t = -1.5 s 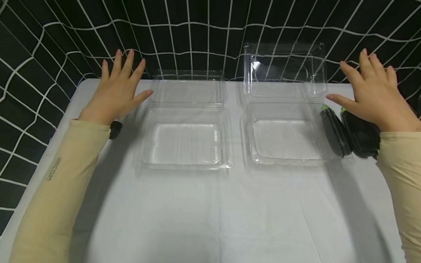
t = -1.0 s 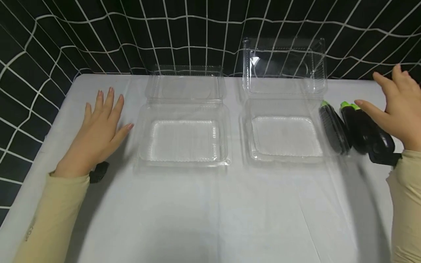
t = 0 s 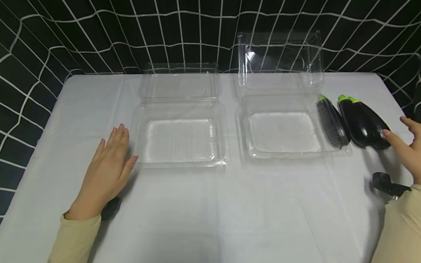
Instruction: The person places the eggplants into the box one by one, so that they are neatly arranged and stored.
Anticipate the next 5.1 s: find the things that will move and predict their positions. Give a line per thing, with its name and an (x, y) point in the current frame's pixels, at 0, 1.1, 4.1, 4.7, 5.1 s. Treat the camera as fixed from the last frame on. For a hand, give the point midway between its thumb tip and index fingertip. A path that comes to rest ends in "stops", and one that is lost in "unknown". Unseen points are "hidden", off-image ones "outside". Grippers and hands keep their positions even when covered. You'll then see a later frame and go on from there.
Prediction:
long dark purple eggplant: (374, 124) (374, 122) hidden (396, 104) (396, 98)
right hand: (387, 125) (380, 130) unknown

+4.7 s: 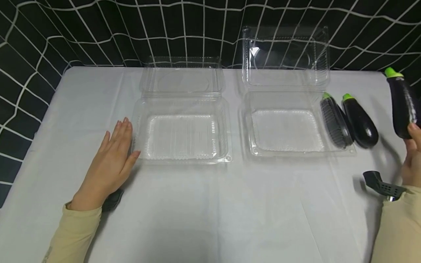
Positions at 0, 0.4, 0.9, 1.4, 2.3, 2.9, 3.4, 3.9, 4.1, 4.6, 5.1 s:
long dark purple eggplant: (403, 104) (405, 99) hidden hidden (329, 81) (314, 87) (302, 91) (294, 95) (290, 96) (279, 101) (272, 104)

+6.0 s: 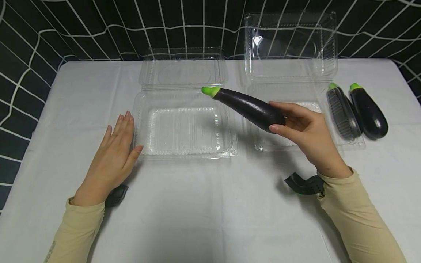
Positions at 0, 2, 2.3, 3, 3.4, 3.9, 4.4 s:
long dark purple eggplant: (247, 108) (210, 126) (209, 127) (209, 127) (207, 127) (207, 118) (206, 117)
clear plastic clamshell box: (298, 112) (303, 125) (304, 125) (305, 123) (303, 123) (298, 118) (298, 118)
right hand: (274, 118) (239, 130) (238, 130) (238, 129) (235, 129) (235, 120) (234, 119)

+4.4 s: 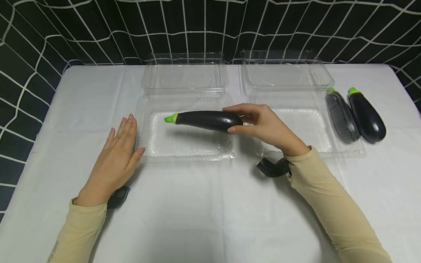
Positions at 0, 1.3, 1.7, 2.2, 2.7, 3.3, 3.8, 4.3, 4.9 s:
long dark purple eggplant: (207, 120) (192, 135) (190, 136) (190, 141) (189, 146) stops
right hand: (234, 122) (221, 134) (217, 136) (214, 141) stops

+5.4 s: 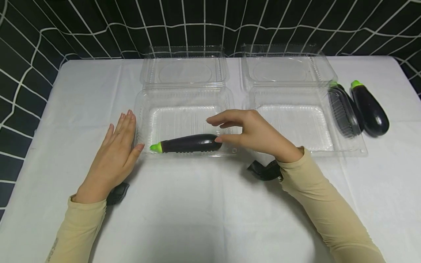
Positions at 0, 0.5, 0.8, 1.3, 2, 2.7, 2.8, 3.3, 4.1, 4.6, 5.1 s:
right hand: (222, 132) (234, 124) (252, 117) (270, 113) (305, 104) (350, 90) (357, 88) (384, 86) (394, 94) (390, 101) (384, 108)

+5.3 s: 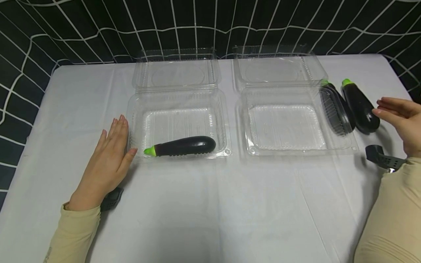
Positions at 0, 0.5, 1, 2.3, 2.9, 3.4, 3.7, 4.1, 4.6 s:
plump dark purple eggplant: (361, 107) (361, 107) (362, 107) (362, 106) (368, 105) (378, 98) (381, 95) (383, 87) (381, 81)
right hand: (370, 108) (362, 112) (360, 112) (363, 112) (367, 110) (376, 108) (378, 106) (383, 100) (382, 95)

